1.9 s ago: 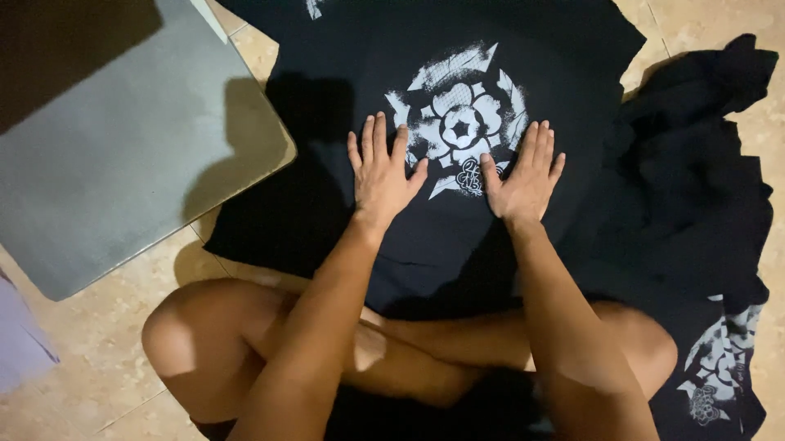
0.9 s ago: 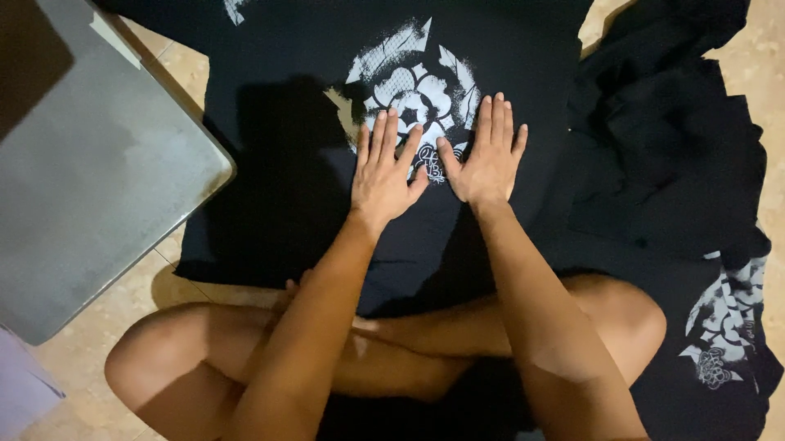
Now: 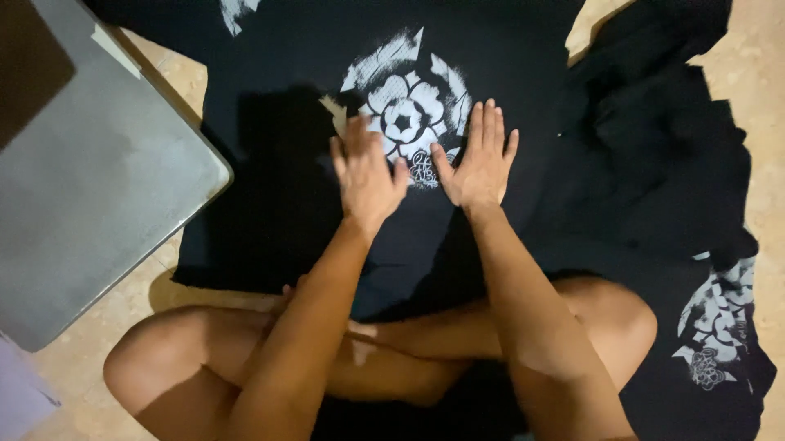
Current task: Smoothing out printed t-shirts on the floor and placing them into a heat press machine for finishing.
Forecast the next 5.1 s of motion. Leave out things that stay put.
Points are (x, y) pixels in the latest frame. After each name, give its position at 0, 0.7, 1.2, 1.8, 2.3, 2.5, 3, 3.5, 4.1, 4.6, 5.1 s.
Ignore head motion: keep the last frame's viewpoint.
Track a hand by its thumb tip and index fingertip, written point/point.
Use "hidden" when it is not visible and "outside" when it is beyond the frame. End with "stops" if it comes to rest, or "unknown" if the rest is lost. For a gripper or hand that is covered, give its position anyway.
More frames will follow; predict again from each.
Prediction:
left hand: (400, 159)/(381, 131) (373, 173)/(324, 141) (408, 159)/(400, 113) (409, 159)/(399, 116) (405, 156)/(396, 117) (403, 155)/(395, 117) (387, 174)/(350, 139) (439, 102)/(431, 45) (422, 92)/(407, 43) (407, 82)/(392, 31) (404, 86)/(401, 43)
right hand: (431, 144)/(478, 104) (499, 135)/(536, 109) (436, 146)/(461, 108) (446, 139)/(465, 110) (448, 140)/(476, 110) (450, 140)/(470, 120) (439, 142)/(476, 103) stops

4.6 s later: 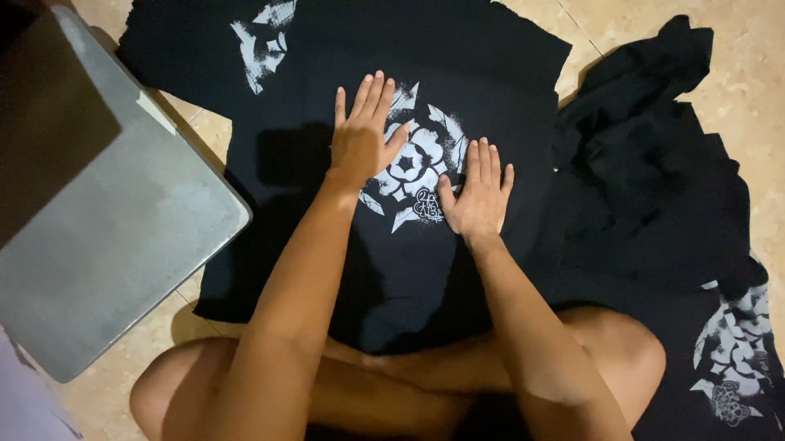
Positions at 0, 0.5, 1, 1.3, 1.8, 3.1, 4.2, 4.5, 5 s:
left hand: (408, 124)/(393, 81) (406, 127)/(402, 91) (412, 203)/(395, 164) (398, 225)/(376, 192) (411, 201)/(407, 161) (416, 191)/(418, 167) (426, 244)/(413, 197) (434, 308)/(433, 244) (438, 312)/(437, 246)
right hand: (443, 176)/(474, 142) (444, 176)/(474, 141) (432, 184)/(471, 147) (436, 208)/(473, 168) (416, 191)/(420, 155) (431, 181)/(438, 151) (452, 183)/(473, 148) (427, 209)/(447, 169) (426, 190)/(445, 148)

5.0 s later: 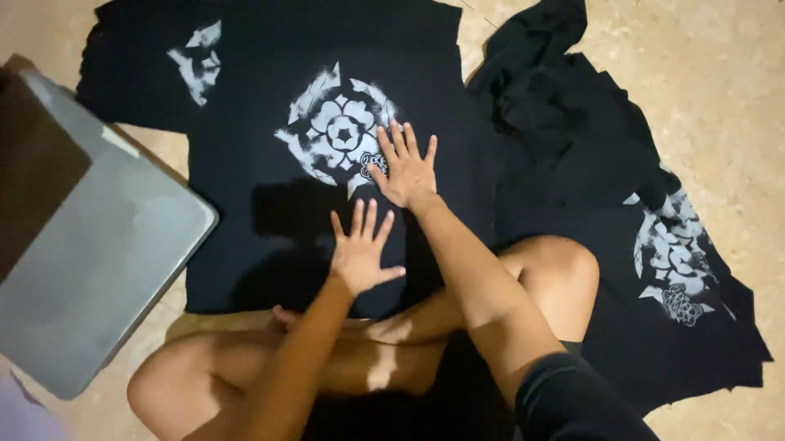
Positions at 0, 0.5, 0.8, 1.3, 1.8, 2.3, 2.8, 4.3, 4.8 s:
plain black cloth piece: (546, 98) (546, 98) (546, 98) (546, 98) (546, 98) (546, 98) (549, 82) (369, 216) (348, 225)
left hand: (403, 273)/(391, 215) (314, 235)/(311, 209) (294, 244)/(282, 219) (364, 246)/(337, 218) (315, 230)/(276, 217) (369, 224)/(335, 188) (391, 227)/(352, 193) (385, 148)/(321, 110) (308, 109)/(325, 77)
right hand: (369, 166)/(378, 127) (360, 239)/(367, 228) (341, 285)/(336, 265) (286, 310)/(283, 287) (413, 176)/(432, 140) (433, 165)/(443, 158) (480, 97)/(477, 80) (360, 88)/(372, 104) (364, 129)/(319, 18)

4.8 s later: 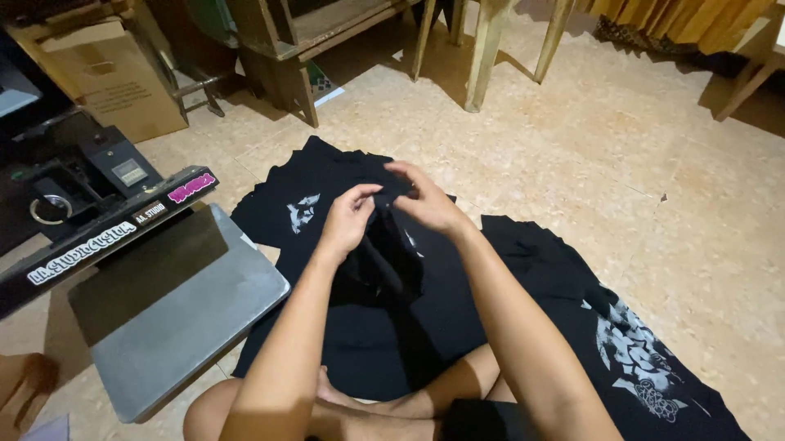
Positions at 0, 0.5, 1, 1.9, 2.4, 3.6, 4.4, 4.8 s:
plain black cloth piece: (383, 249) (394, 243) (392, 221) (388, 234) (400, 215) (394, 281) (401, 272) (391, 259)
left hand: (373, 198)/(382, 187) (388, 207)/(383, 202) (358, 195)/(365, 180) (355, 186)/(359, 177) (330, 160)/(332, 148) (331, 184)/(336, 180) (332, 192)/(336, 194) (393, 236)/(381, 214)
right hand: (395, 204)/(384, 165) (417, 166)/(408, 166) (442, 170)/(427, 163) (423, 169)/(416, 161) (496, 134)/(502, 125) (472, 199)/(469, 201) (445, 200)/(443, 204) (421, 238)/(425, 217)

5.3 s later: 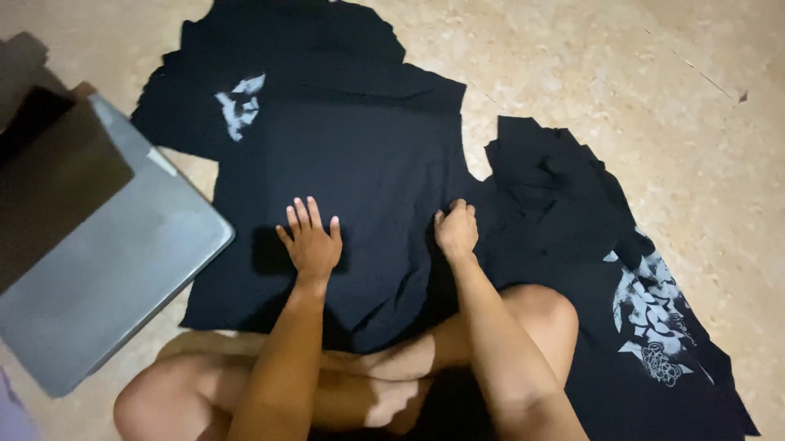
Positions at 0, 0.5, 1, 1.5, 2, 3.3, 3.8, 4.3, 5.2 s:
plain black cloth piece: (358, 220) (363, 217) (363, 218) (362, 216) (359, 216) (376, 209) (376, 204) (361, 215) (358, 205)
left hand: (335, 222)/(309, 200) (297, 230)/(279, 226) (277, 230)/(267, 219) (435, 304)/(421, 285) (423, 294)/(418, 288) (294, 202)/(275, 202) (279, 182)/(261, 160) (273, 174)/(271, 163) (312, 157)/(288, 126)
right hand: (440, 213)/(452, 209) (325, 258)/(324, 226) (298, 309)/(304, 283) (448, 201)/(461, 199) (450, 202)/(460, 206) (310, 273)/(312, 252) (312, 262)/(325, 275) (293, 295)/(300, 295) (320, 298)/(332, 309)

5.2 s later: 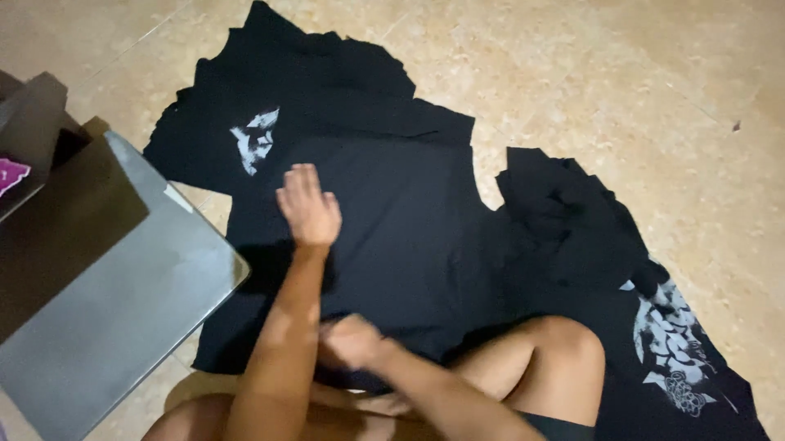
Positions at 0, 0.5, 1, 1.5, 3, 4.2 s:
plain black cloth piece: (380, 245) (370, 258) stops
left hand: (330, 195)/(307, 165) (348, 248)/(332, 222) (352, 263)/(331, 234) (390, 305)/(358, 262) (344, 342)/(327, 278) (354, 249)/(312, 234)
right hand: (334, 337)/(347, 349) (356, 243)/(364, 219) (441, 232)/(451, 214) (399, 252)/(414, 223) (373, 366)/(366, 290) (445, 225)/(470, 205)

